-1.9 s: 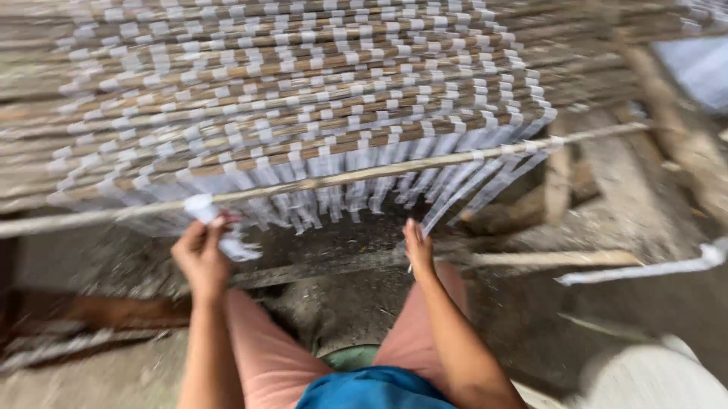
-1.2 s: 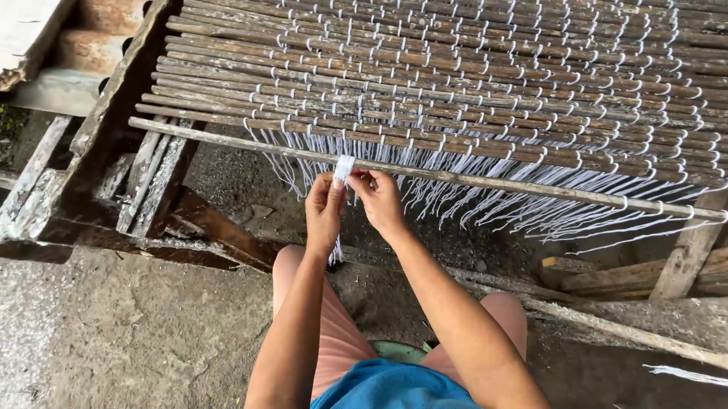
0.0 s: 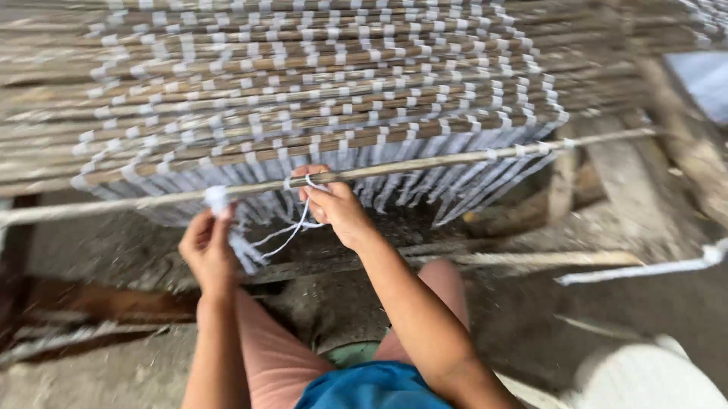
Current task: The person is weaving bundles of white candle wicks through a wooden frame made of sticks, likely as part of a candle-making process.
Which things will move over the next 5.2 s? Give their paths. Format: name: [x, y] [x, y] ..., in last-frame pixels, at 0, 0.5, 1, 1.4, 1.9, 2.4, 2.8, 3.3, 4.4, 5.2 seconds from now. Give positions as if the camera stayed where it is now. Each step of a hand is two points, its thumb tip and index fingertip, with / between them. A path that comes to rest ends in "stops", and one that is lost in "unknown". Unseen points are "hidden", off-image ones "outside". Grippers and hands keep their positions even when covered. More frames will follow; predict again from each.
left hand: [230, 211]/[226, 208] [225, 213]/[221, 207] [224, 209]/[221, 213] [225, 209]/[228, 205] [220, 211]/[228, 209] [218, 213]/[228, 210] [221, 214]/[230, 207] [217, 213]/[228, 211] [214, 210]/[220, 213] [219, 214]/[230, 215]
right hand: [306, 186]/[299, 176] [435, 170]/[424, 179] [419, 192]/[400, 208] [329, 301]/[335, 303] [250, 203]/[248, 198] [261, 180]/[250, 184] [225, 204]/[225, 197] [232, 209]/[235, 207] [390, 178]/[363, 201] [230, 207]/[230, 196]

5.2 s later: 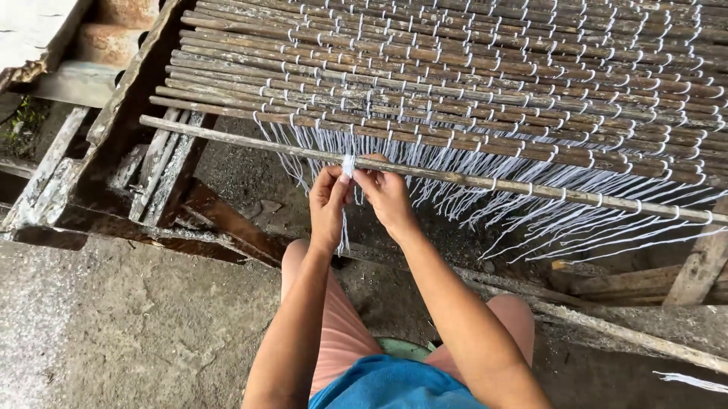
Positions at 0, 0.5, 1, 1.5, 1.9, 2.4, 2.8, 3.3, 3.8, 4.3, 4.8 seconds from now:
bundle of white candle wicks: [347, 175] [349, 176] [336, 174] stops
left hand: [346, 176]/[353, 180] [343, 174]/[350, 177] [325, 167]/[333, 167] [328, 172]/[335, 173] [328, 173]/[335, 174] [329, 173]/[337, 175] [326, 175]/[333, 174] [329, 184]/[331, 179] [334, 185]/[337, 185] [333, 188]/[338, 190] [325, 190]/[331, 195]
right hand: [352, 173]/[355, 164] [357, 185]/[363, 173] [382, 165]/[383, 163] [412, 179]/[392, 183] [447, 185]/[429, 192] [400, 228]/[397, 239] [381, 299]/[391, 305] [345, 172]/[346, 170] [366, 169]/[365, 167] [348, 179]/[353, 179] [346, 191]/[348, 189]

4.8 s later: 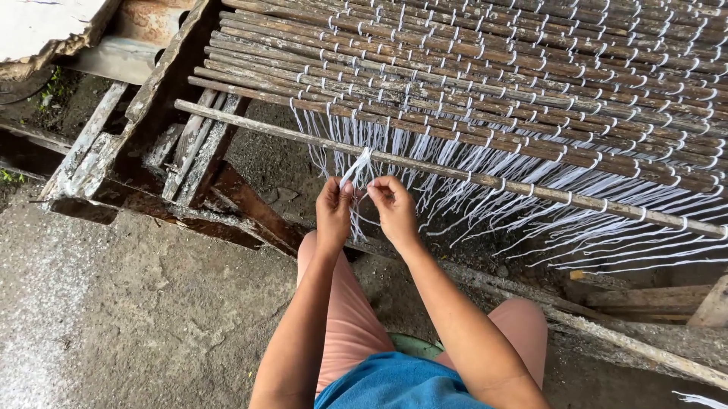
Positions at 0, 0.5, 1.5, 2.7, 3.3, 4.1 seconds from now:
bundle of white candle wicks: [357, 172] [358, 174] [357, 174] [333, 163] [309, 159] [310, 163]
left hand: [348, 185]/[354, 190] [348, 186]/[354, 186] [352, 185]/[355, 183] [325, 164]/[329, 163] [313, 154]/[319, 162] [303, 161]/[313, 164]
right hand: [369, 187]/[371, 185] [361, 201]/[362, 187] [364, 190]/[367, 169] [356, 171]/[357, 163] [425, 179]/[406, 180] [388, 302]/[399, 307]

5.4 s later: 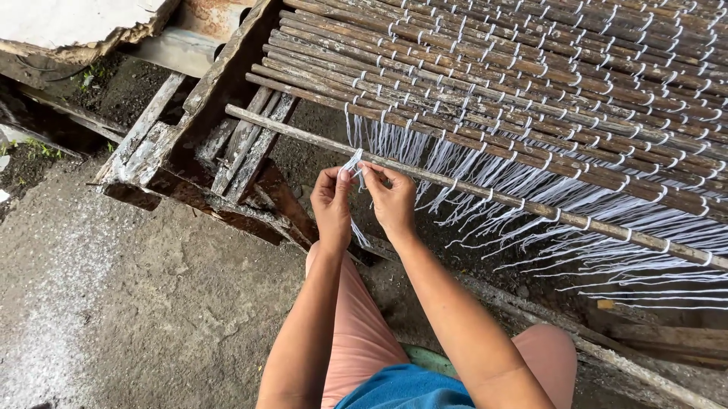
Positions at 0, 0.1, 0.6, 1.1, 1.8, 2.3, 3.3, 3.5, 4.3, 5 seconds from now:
bundle of white candle wicks: [350, 168] [349, 166] [344, 161] [340, 165] [342, 176] [344, 183] [346, 186] [340, 180] [348, 175] [346, 176]
left hand: [345, 170]/[350, 172] [344, 168]/[349, 169] [346, 161]/[351, 160] [337, 172]/[340, 171] [331, 189]/[334, 188] [334, 194]/[337, 189] [337, 202]/[338, 203] [323, 199]/[325, 199] [353, 173]/[360, 185] [353, 169]/[365, 180]
right hand: [361, 169]/[359, 161] [369, 171]/[367, 164] [416, 198]/[413, 195] [395, 253]/[390, 257] [338, 184]/[341, 186] [359, 189]/[360, 187] [364, 195]/[357, 192] [369, 197]/[361, 194] [378, 197]/[362, 198] [389, 211]/[380, 216]

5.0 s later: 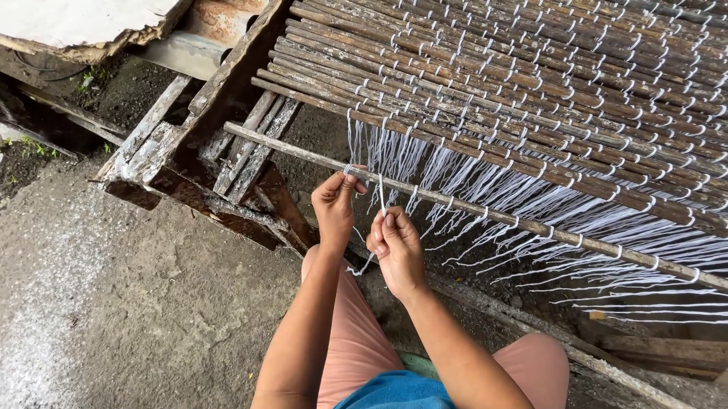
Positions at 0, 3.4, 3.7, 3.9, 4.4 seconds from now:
bundle of white candle wicks: hidden hidden [646, 72] [530, 247] [454, 232]
long brown wooden stick: hidden hidden hidden [546, 116] [529, 210]

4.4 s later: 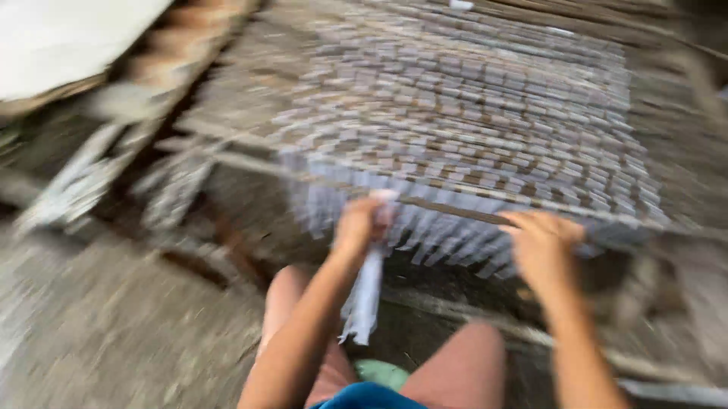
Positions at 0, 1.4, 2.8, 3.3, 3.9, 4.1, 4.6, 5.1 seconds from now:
bundle of white candle wicks: [375, 233] [378, 208] [372, 204] [362, 209] [354, 200] [354, 202] [371, 205] [369, 206]
long brown wooden stick: [438, 208] [415, 213] stops
left hand: [385, 203]/[386, 208] [380, 213]/[380, 213] [370, 198]/[375, 202] [368, 207]/[368, 209] [361, 202]/[359, 209] [361, 205]/[358, 212] [373, 199]/[375, 203] [374, 213]/[376, 217]
right hand: [510, 229]/[501, 215] [384, 210]/[382, 206] [411, 205]/[412, 204] [454, 219]/[441, 221] [632, 253]/[615, 257] [633, 254]/[614, 258] [414, 309]/[415, 319] [381, 206]/[381, 202]

